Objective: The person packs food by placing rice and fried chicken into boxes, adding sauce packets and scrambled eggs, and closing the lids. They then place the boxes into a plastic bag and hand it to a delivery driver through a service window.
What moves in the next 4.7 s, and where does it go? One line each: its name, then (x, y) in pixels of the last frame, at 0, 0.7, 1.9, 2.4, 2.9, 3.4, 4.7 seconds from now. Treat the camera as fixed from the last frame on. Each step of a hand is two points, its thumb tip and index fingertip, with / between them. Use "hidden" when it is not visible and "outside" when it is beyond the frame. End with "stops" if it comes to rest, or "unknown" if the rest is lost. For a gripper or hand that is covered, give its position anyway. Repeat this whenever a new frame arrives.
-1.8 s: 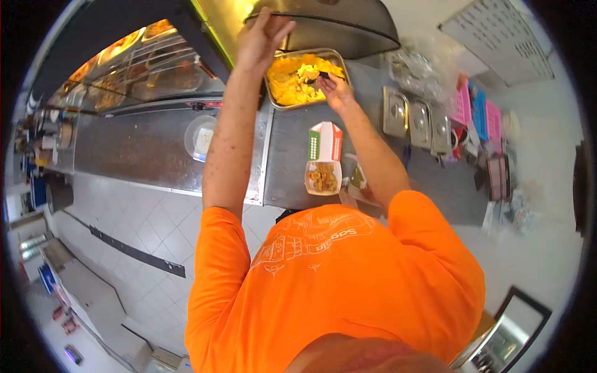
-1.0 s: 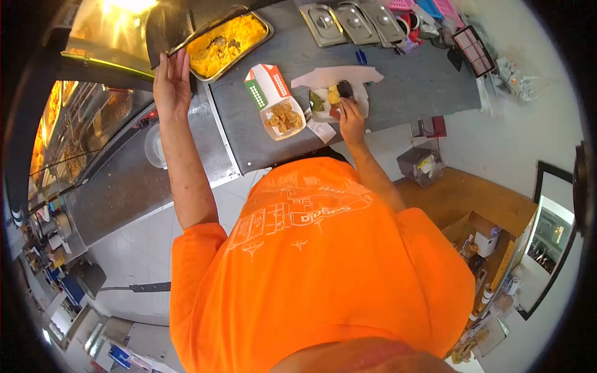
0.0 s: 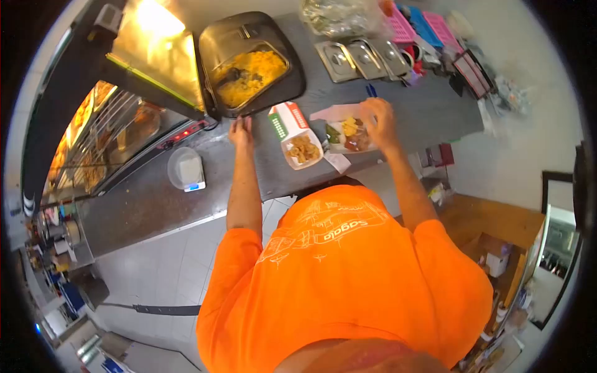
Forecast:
dark mesh food cover: (252, 63) (266, 74) stops
white paper receipt: (337, 162) hidden (399, 124) (399, 122) (400, 122) (401, 122) (402, 114)
blue ballpoint pen: (374, 91) (374, 91) (425, 126) (413, 138) (414, 141) (418, 138) (405, 113)
left hand: (238, 117)/(238, 117) (357, 135)/(346, 123) (404, 136)/(401, 124) (404, 136)/(399, 121) unknown
right hand: (359, 114)/(361, 104) (380, 146)/(369, 132) (421, 119)/(417, 124) (412, 128)/(410, 132) (414, 130)/(410, 134) (420, 127)/(414, 133) (409, 112)/(406, 101)

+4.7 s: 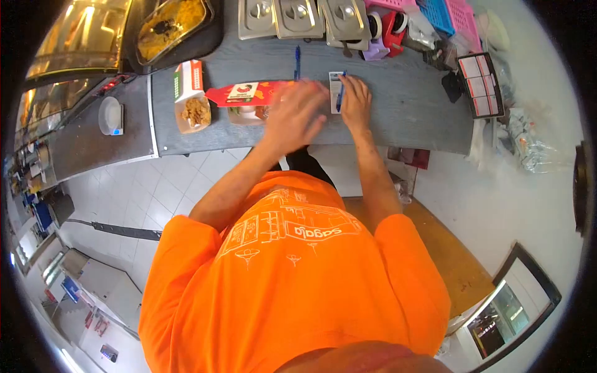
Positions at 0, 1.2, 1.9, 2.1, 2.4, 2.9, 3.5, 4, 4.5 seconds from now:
red printed meal box: (252, 101) (270, 105) (268, 109) (269, 109) (267, 105) (271, 109) (274, 102) stops
left hand: (317, 114)/(317, 87) (227, 104)/(233, 107) (237, 116)/(237, 89) (241, 132)/(258, 102) (246, 130)/(261, 115) (256, 141)/(266, 118) (266, 128)/(268, 108) stops
right hand: (341, 94)/(339, 78) (296, 93)/(298, 90) (290, 118)/(281, 92) (292, 125)/(280, 106) (293, 126)/(284, 115) (365, 71)/(369, 66) (387, 56)/(386, 55) (298, 109)/(301, 113) (288, 121)/(294, 119)

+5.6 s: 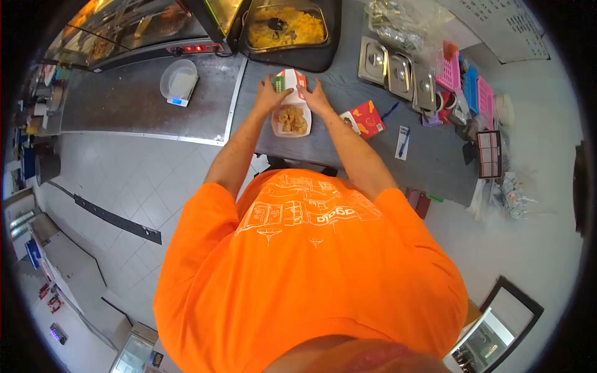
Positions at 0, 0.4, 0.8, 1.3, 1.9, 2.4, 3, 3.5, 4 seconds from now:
white clamshell chicken box: (291, 108) (281, 107) (280, 123) (288, 114) (328, 115) (387, 131) (398, 132) (381, 154) (366, 147)
left hand: (290, 90)/(267, 73) (271, 91)/(267, 75) (263, 142)/(275, 128) (289, 114)/(294, 97) (330, 112)/(330, 100) (388, 127)/(388, 127) (400, 152)/(411, 125) (388, 149)/(376, 136) (370, 146)/(367, 140)
right hand: (298, 86)/(318, 79) (300, 96)/(305, 76) (298, 133)/(297, 121) (299, 115)/(299, 110) (342, 124)/(341, 115) (398, 142)/(397, 135) (408, 146)/(409, 125) (443, 133)/(440, 129) (438, 124)/(437, 122)

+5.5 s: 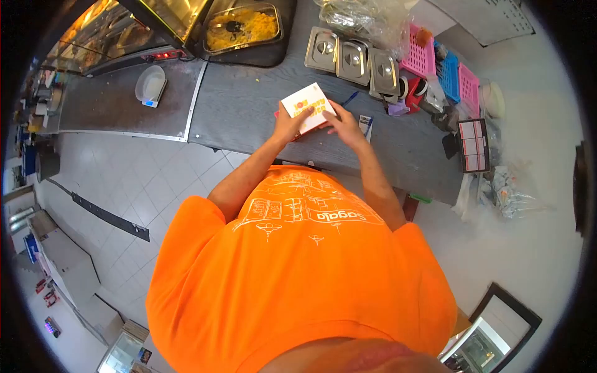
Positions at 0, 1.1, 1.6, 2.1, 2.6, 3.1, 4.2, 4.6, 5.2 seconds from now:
red printed meal box: (303, 124) (303, 124) (303, 124) (303, 124) (311, 131) (318, 139) (425, 161) stops
white clamshell chicken box: (308, 108) (316, 120) (296, 98) (322, 115) (321, 116) (324, 124) (441, 160) stops
white paper receipt: (365, 128) (372, 131) (324, 113) (319, 127) (314, 140) (319, 150) hidden hidden hidden
left hand: (311, 109)/(298, 102) (314, 128)/(296, 108) (306, 120)/(290, 74) (302, 131)/(341, 114) (301, 130)/(340, 119) (321, 133)/(317, 121) (441, 167)/(437, 148) (470, 188)/(479, 180) (472, 200)/(479, 195)
right hand: (326, 113)/(326, 106) (366, 147)/(368, 141) (327, 135)/(329, 129) (298, 157)/(304, 137) (339, 132)/(328, 131) (338, 136)/(327, 137) (476, 218)/(475, 218) (469, 215)/(470, 217) (470, 217)/(472, 215)

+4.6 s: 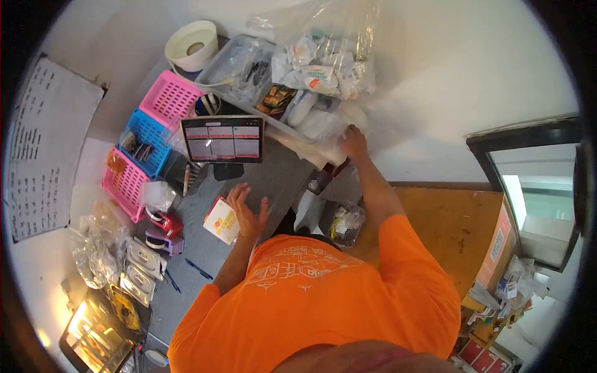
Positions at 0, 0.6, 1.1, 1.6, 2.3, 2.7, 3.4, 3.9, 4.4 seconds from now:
clear plastic carrier bag: (340, 129) (340, 130) (347, 128) (393, 137) (424, 253) (380, 279) (287, 316) (233, 329) (236, 328)
left hand: (261, 199)/(247, 190) (291, 182)/(285, 170) (306, 177)/(304, 164) (382, 157)/(375, 129) (387, 207)/(388, 208) (357, 265)/(357, 265) (267, 320)/(267, 313) (225, 327)/(226, 322) (227, 325)/(228, 319)
right hand: (341, 137)/(347, 132) (348, 132)/(348, 125) (354, 129)/(356, 121) (428, 140)/(433, 140) (474, 251)/(473, 254) (406, 276)/(419, 250) (284, 303)/(279, 299) (226, 321)/(223, 314) (228, 319)/(220, 310)

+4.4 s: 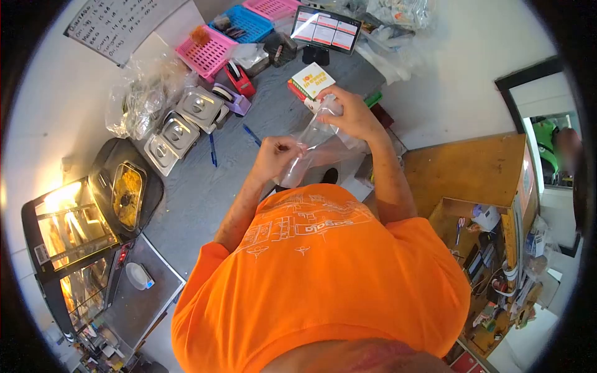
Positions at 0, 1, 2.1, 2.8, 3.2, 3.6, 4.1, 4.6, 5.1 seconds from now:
clear plastic carrier bag: (319, 147) (314, 146) (354, 120) (373, 120) (379, 92) (324, 164) (234, 190) (229, 184) (231, 176)
left hand: (300, 154)/(304, 148) (327, 156)/(323, 147) (363, 128)/(362, 127) (368, 123)/(361, 124) (316, 133)/(316, 121) (282, 204)/(289, 204) (201, 217)/(198, 213) (205, 203)/(199, 204) (235, 204)/(224, 187)
right hand: (324, 118)/(323, 98) (308, 150)/(318, 152) (367, 125)/(363, 119) (381, 120)/(383, 96) (430, 104)/(430, 96) (369, 144)/(362, 152) (262, 155)/(260, 151) (249, 190)/(220, 178) (241, 177)/(223, 169)

